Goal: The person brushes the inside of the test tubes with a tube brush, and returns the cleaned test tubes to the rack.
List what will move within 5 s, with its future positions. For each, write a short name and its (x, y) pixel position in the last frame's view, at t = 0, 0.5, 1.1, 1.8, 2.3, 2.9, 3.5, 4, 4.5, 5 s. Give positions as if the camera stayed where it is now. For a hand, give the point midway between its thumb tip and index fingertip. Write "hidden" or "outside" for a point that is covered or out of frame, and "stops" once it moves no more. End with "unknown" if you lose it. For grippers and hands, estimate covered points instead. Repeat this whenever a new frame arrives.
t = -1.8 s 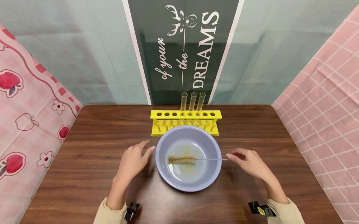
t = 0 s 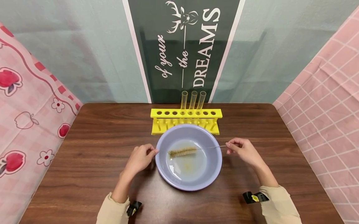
clear glass test tube: (183, 108) (183, 108) (183, 108) (183, 108) (183, 108) (182, 106) (181, 98) (172, 94) (157, 104) (143, 114)
left hand: (158, 153) (157, 140) (166, 120) (183, 107) (187, 106) (187, 106) (186, 98) (177, 95) (160, 105) (146, 115)

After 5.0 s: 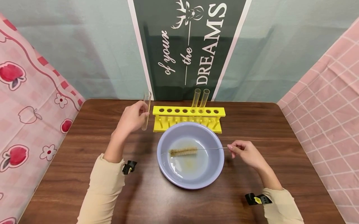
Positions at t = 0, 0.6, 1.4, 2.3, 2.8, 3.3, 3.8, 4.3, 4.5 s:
wire tube brush with tan bristles: (197, 150) (198, 151) (204, 144) (208, 138) (207, 138) (207, 139) (207, 141) stops
clear glass test tube: (146, 111) (144, 128) (143, 140) (146, 141) (147, 142) (148, 142) (148, 145) stops
left hand: (149, 112) (149, 129) (151, 142) (154, 143) (156, 143) (157, 144) (156, 148) stops
right hand: (234, 151) (235, 151) (243, 144) (248, 139) (247, 139) (245, 141) (244, 142) stops

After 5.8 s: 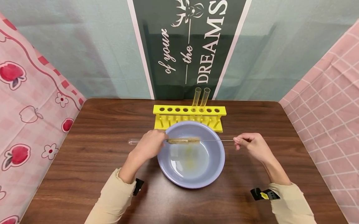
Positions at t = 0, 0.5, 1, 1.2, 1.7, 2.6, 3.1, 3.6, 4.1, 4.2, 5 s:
wire tube brush with tan bristles: (200, 140) (193, 139) (184, 141) (182, 142) (172, 143) (175, 143) (174, 142) (174, 143) (174, 145) stops
clear glass test tube: (158, 141) (158, 139) (165, 141) (165, 141) (169, 142) (172, 143) (171, 142) (172, 143) (171, 145) stops
left hand: (168, 143) (168, 142) (172, 143) (172, 144) (177, 146) (178, 144) (176, 142) (174, 143) (171, 146) stops
right hand: (239, 143) (232, 143) (222, 144) (220, 146) (211, 148) (212, 144) (211, 150) (215, 154) (216, 152) stops

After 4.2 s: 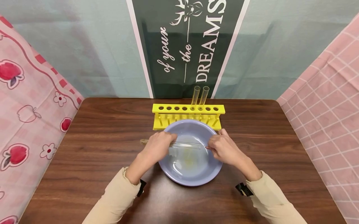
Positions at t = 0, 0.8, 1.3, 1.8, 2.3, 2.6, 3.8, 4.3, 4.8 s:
wire tube brush with tan bristles: (173, 144) (176, 145) (177, 146) (180, 145) (184, 143) (185, 144) (190, 145) (190, 145) (199, 144)
clear glass test tube: (170, 144) (170, 145) (170, 146) (169, 145) (166, 144) (165, 144) (161, 146) (160, 146) (151, 146)
left hand: (169, 144) (171, 145) (171, 146) (169, 147) (166, 146) (166, 148) (164, 151) (162, 151) (153, 148)
right hand: (215, 150) (217, 149) (218, 149) (221, 148) (225, 147) (226, 147) (233, 148) (238, 148) (244, 148)

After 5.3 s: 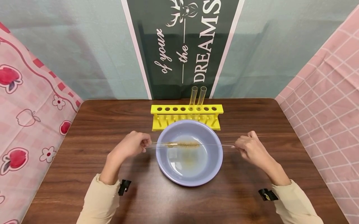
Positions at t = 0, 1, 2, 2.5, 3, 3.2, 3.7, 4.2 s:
wire tube brush with tan bristles: (200, 144) (202, 147) (202, 144) (203, 145) (201, 143) (198, 145) (190, 145) (185, 148)
clear glass test tube: (148, 147) (145, 146) (146, 145) (145, 145) (146, 145) (148, 145) (153, 145) (159, 146)
left hand: (148, 149) (146, 148) (144, 147) (145, 147) (146, 146) (148, 147) (153, 147) (161, 147)
right hand: (242, 150) (242, 157) (246, 150) (247, 150) (245, 150) (241, 151) (232, 151) (225, 154)

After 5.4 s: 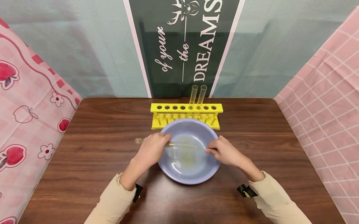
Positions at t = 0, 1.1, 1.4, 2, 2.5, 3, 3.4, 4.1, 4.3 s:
wire tube brush with tan bristles: (173, 145) (176, 144) (177, 143) (175, 143) (178, 144) (199, 139) (201, 140) stops
clear glass test tube: (165, 144) (165, 143) (165, 143) (166, 143) (167, 143) (157, 142) (150, 142) (150, 146) (150, 146)
right hand: (213, 155) (217, 149) (216, 147) (214, 149) (219, 148) (238, 144) (242, 146) (240, 147) (243, 147)

